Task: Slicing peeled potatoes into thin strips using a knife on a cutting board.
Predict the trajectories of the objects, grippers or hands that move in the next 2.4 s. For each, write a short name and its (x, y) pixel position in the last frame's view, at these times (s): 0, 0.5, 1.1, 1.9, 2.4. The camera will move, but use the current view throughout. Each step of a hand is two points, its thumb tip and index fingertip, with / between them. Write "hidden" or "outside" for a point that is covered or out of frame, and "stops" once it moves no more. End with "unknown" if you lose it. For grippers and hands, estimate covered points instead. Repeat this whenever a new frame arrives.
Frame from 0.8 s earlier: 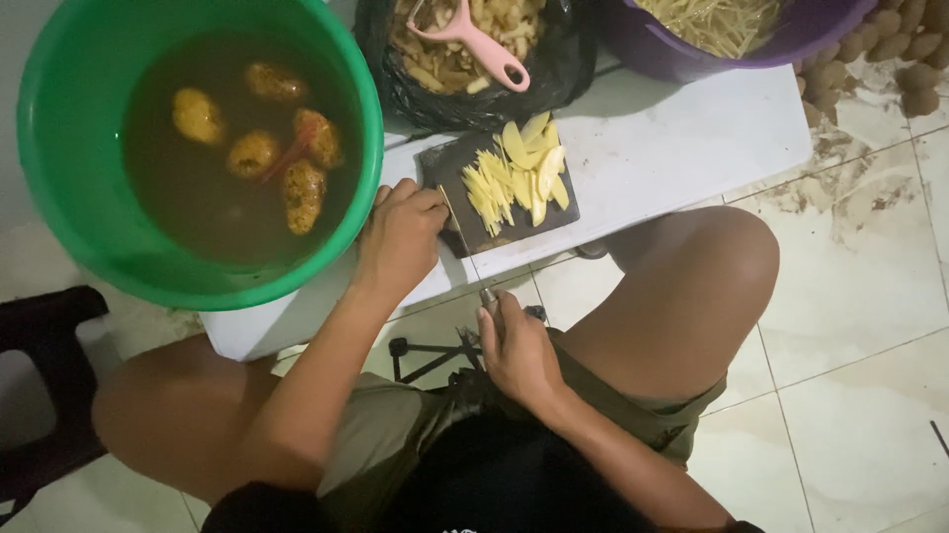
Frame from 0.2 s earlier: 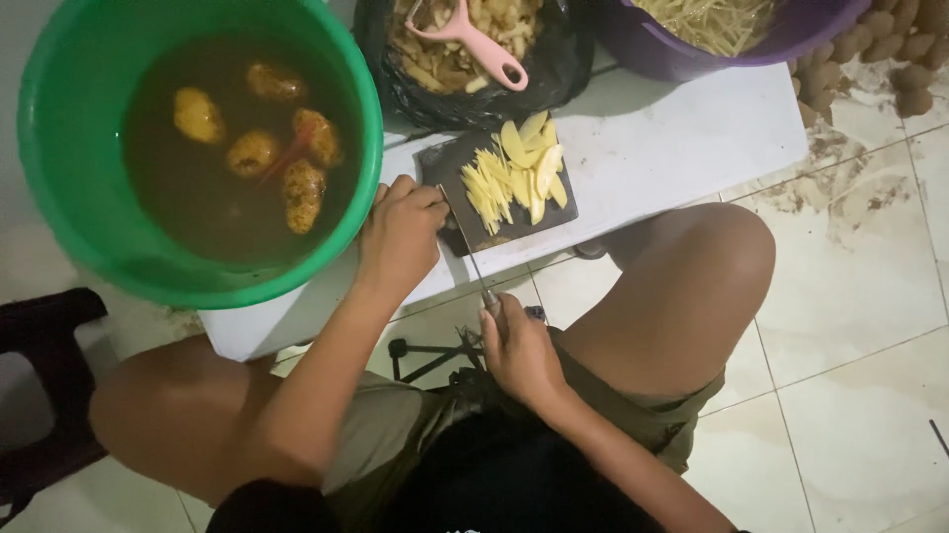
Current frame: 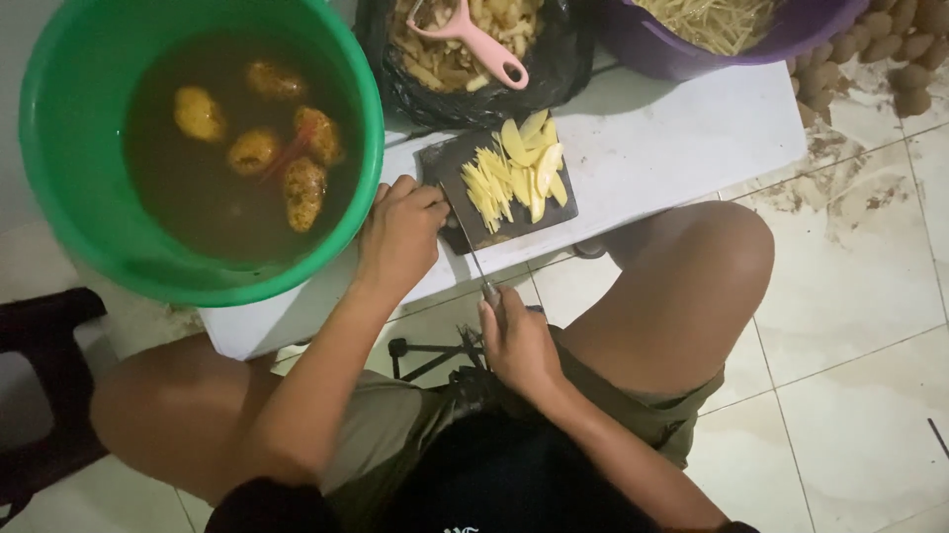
left hand: (439, 215)/(446, 219) (435, 222)/(446, 217) (433, 219)/(447, 217) (432, 224)/(445, 214) (422, 226)/(443, 215)

